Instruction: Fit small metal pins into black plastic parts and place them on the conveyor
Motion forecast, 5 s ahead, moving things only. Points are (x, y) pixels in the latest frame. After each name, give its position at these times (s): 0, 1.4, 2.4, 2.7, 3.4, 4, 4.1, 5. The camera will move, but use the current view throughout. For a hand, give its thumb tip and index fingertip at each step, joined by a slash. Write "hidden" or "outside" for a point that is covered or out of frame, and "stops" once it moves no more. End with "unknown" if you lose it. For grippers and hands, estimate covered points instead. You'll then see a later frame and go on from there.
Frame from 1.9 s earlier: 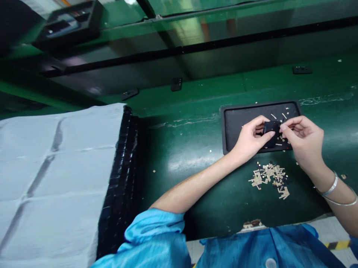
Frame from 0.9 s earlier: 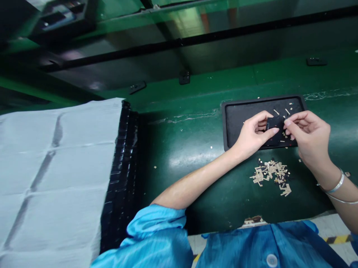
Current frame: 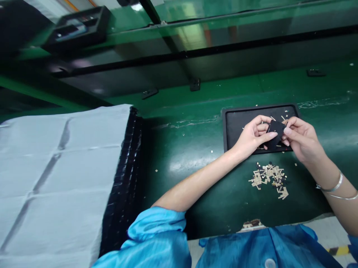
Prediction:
black plastic part: (276, 133) (270, 126) (278, 70) (291, 72) stops
left hand: (282, 134)/(273, 124) (277, 137)/(273, 119) (270, 117)/(267, 111) (270, 115)/(268, 112) (269, 113)/(273, 116) (270, 112)/(275, 118) stops
right hand: (282, 129)/(287, 130) (278, 131)/(282, 132) (280, 67)/(282, 73) (286, 98)/(286, 98) (266, 167)/(265, 168) (269, 168)/(266, 169) (270, 167)/(267, 168) (268, 166)/(269, 172)

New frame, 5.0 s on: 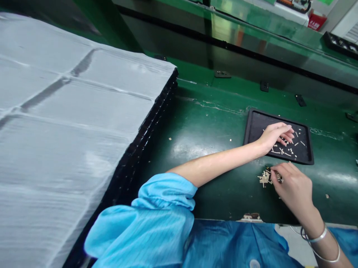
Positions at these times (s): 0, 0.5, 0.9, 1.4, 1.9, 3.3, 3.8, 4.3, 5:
small metal pin piece: hidden (277, 166) (285, 158) (292, 139) (291, 143) (289, 142) (294, 141) (292, 141) (290, 148)
left hand: (290, 126)/(293, 133) (292, 131)/(294, 136) (293, 134)/(294, 138) (294, 144)/(290, 150) (292, 147)/(288, 153) (289, 144)/(287, 151) (294, 143)/(289, 148) (295, 140)/(287, 146) (291, 146)/(281, 146)
right hand: (274, 170)/(273, 176) (277, 166)/(276, 166) (286, 158)/(285, 160) (292, 143)/(291, 143) (292, 144)/(289, 145) (291, 146)/(289, 145) (297, 144)/(295, 144) (303, 142)/(299, 142) (292, 149)/(293, 150)

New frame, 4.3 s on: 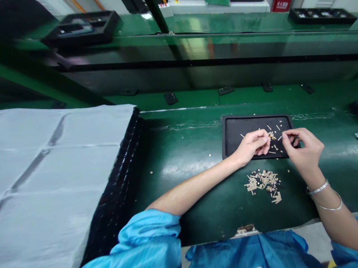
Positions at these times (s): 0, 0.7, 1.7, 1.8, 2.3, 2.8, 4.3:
black plastic part: (226, 90) (226, 90) (239, 88) (240, 88) (267, 135) (268, 140) (266, 141)
small metal pin piece: (270, 138) (268, 147) (270, 141) (271, 140) stops
left hand: (272, 138)/(267, 145) (268, 145)/(260, 147) (240, 92)/(236, 88) (240, 91)/(237, 88) (270, 136)/(260, 132) (272, 145)/(262, 139) (273, 147)/(264, 140)
right hand: (284, 135)/(281, 136) (272, 147)/(271, 149) (274, 142)/(272, 144) (275, 142)/(272, 144) (274, 140)/(276, 142) stops

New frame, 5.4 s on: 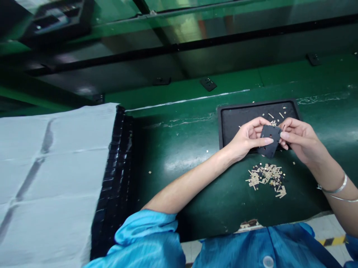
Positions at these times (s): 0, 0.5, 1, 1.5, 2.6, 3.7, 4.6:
black plastic part: (270, 140) (271, 134) (266, 133) (267, 136) (242, 115) (261, 72) (261, 72)
left hand: (277, 142)/(269, 129) (284, 148)/(276, 121) (278, 142)/(277, 120) (280, 143)/(282, 123) (255, 112)/(252, 104) (258, 113)/(260, 111) (282, 159)/(280, 159)
right hand: (278, 134)/(282, 134) (276, 136)/(283, 134) (279, 134)/(283, 137) (278, 135)/(282, 140) (255, 111)/(262, 110) (271, 159)/(270, 164) (284, 127)/(287, 130)

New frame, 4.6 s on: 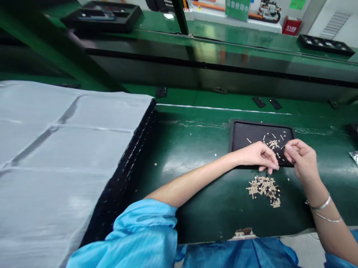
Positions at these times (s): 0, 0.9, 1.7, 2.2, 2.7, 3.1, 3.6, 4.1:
small metal pin piece: (284, 147) (277, 149) (274, 149) (276, 150) (273, 149) (274, 149) (271, 154) (270, 157)
left hand: (281, 171)/(279, 172) (279, 150)/(272, 158) (272, 152)/(272, 158) (274, 154)/(271, 160) (272, 151)/(271, 156) (272, 152)/(271, 157) (271, 153)/(263, 154) (273, 156)/(264, 157)
right hand: (284, 146)/(286, 149) (279, 150)/(278, 147) (276, 151)/(273, 151) (279, 151)/(278, 154) (276, 152)/(275, 150) (277, 152)/(276, 153) (275, 155)/(274, 157) (274, 159)/(271, 161)

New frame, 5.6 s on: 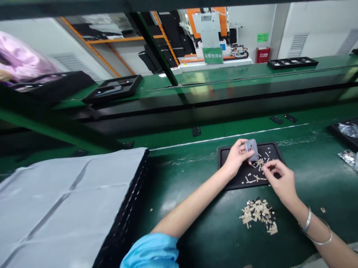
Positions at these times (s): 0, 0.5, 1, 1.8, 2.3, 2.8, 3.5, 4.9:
black plastic part: (252, 150) (253, 174) (252, 172) (251, 174) (250, 173) (251, 176) (250, 171) (242, 172)
left hand: (257, 151)/(249, 144) (261, 171)/(255, 168) (261, 171)/(255, 169) (262, 171)/(255, 168) (261, 170)/(254, 167) (261, 172)/(257, 167) (267, 179)/(261, 160) (256, 171)/(258, 155)
right hand: (264, 167)/(264, 170) (264, 167)/(267, 168) (264, 167)/(266, 169) (264, 166)/(266, 168) (268, 161)/(268, 164) (262, 169)/(266, 170) (262, 172)/(265, 172) (259, 167)/(266, 168)

